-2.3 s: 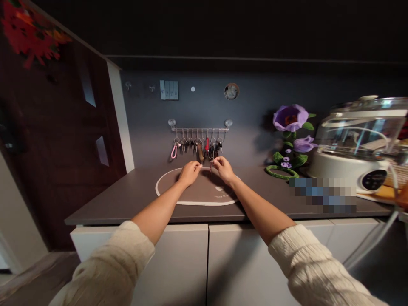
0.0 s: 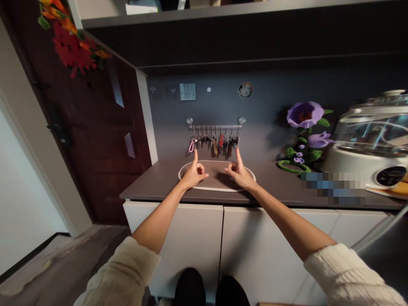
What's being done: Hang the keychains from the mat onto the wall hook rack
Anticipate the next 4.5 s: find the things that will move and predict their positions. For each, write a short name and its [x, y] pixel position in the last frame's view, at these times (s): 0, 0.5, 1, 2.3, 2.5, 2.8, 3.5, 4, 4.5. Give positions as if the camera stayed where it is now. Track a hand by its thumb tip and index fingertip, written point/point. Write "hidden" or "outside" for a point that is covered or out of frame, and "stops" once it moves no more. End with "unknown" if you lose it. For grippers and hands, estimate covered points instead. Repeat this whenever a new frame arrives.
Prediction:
pink loop keychain: [192, 146] [192, 146] [192, 146] [196, 134] [199, 130] [203, 143] [199, 176] [199, 174] [196, 173]
brown fob keychain: [215, 148] [215, 148] [215, 148] [215, 144] [213, 140] [215, 164] [213, 174] [213, 174] hidden
red strap keychain: [221, 142] [221, 142] [221, 142] [226, 135] [224, 136] [224, 154] [227, 163] stops
reddish-brown tag keychain: [237, 141] [237, 141] [237, 141] [240, 131] [236, 128] [228, 147] hidden hidden hidden
silver ring with keys: hidden hidden hidden hidden hidden [217, 142] [217, 141] [219, 143] [215, 169]
left hand: [208, 175]/[195, 150] [207, 180]/[195, 155] [201, 154]/[190, 143] [206, 130]/[198, 130] [210, 129]/[201, 126] [211, 145]/[205, 140] [208, 169]/[205, 169] [204, 166]/[203, 165] [208, 158]/[205, 161]
right hand: [226, 170]/[234, 150] [226, 174]/[234, 153] [231, 150]/[240, 143] [228, 128]/[237, 129] [224, 131]/[233, 126] [221, 153]/[223, 146] [215, 144]/[217, 144] [220, 147]/[219, 146] [213, 168]/[215, 171]

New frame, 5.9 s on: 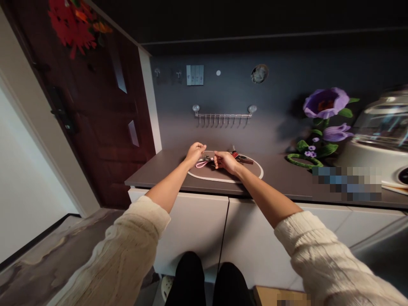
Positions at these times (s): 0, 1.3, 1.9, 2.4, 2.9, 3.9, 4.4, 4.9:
pink loop keychain: [201, 163] hidden [210, 157] [210, 156] [213, 154] [199, 132] stops
left hand: [206, 145]/[204, 149] [212, 157]/[211, 159] [208, 151]/[209, 152] [208, 148]/[209, 149] [209, 147]/[209, 149] [193, 140]/[195, 143] stops
right hand: [214, 151]/[215, 159] [219, 153]/[220, 160] [218, 154]/[218, 159] [214, 154]/[214, 155] [215, 150]/[215, 152] [206, 121]/[205, 123] unknown

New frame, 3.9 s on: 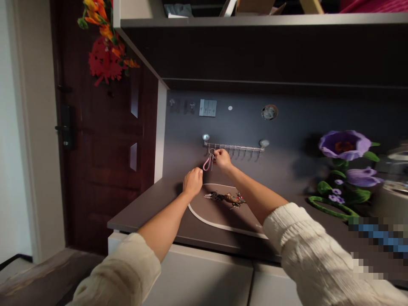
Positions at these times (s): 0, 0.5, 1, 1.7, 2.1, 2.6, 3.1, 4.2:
left hand: [200, 171]/[201, 174] [201, 172]/[201, 175] [201, 173]/[201, 176] [210, 181]/[210, 183] [211, 189]/[214, 189] [212, 193]/[216, 195] [211, 191]/[214, 193] [214, 186]/[214, 186]

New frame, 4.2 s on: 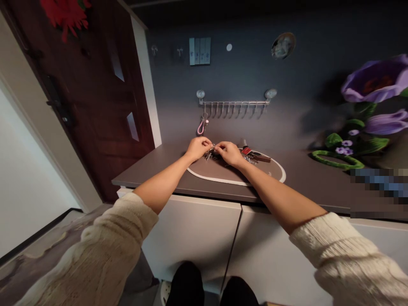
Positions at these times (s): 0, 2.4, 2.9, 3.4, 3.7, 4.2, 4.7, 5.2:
small silver key bunch: [210, 153] [211, 121] stops
right hand: [216, 148]/[214, 150] [214, 113]/[211, 113] [216, 117]/[214, 118] [224, 129]/[221, 129] [226, 142]/[224, 141] [224, 151]/[221, 152] stops

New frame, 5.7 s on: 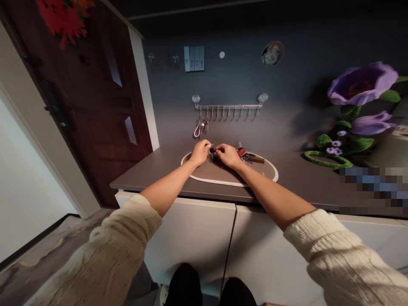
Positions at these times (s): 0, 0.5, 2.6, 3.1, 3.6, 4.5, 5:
black-headed key bunch: [212, 152] [212, 151] [213, 120] stops
left hand: [209, 145]/[211, 147] [209, 145]/[211, 146] [208, 150]/[210, 152] [208, 150]/[210, 153] [211, 154]/[213, 155] [213, 160]/[210, 163] [211, 158]/[209, 160]
right hand: [217, 151]/[215, 150] [216, 147]/[215, 148] [216, 115]/[215, 116] [216, 118]/[214, 120] unknown

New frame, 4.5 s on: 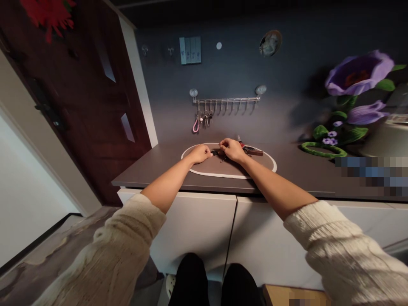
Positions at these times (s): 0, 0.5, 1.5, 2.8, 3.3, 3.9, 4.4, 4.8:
black fob keychain: [215, 152] [215, 152] [211, 140] [216, 142] [220, 140] [220, 117] [218, 113] [217, 115]
left hand: [213, 155]/[210, 157] [210, 152]/[209, 154] [203, 135]/[208, 137] [208, 141]/[211, 141] [214, 147]/[215, 145] [211, 145]/[213, 148] stops
right hand: [221, 146]/[219, 145] [222, 146]/[219, 146] [214, 145]/[211, 142] [219, 136]/[220, 138] [222, 135]/[222, 136] [223, 112]/[221, 114] [221, 107]/[219, 109] [221, 110]/[219, 112]

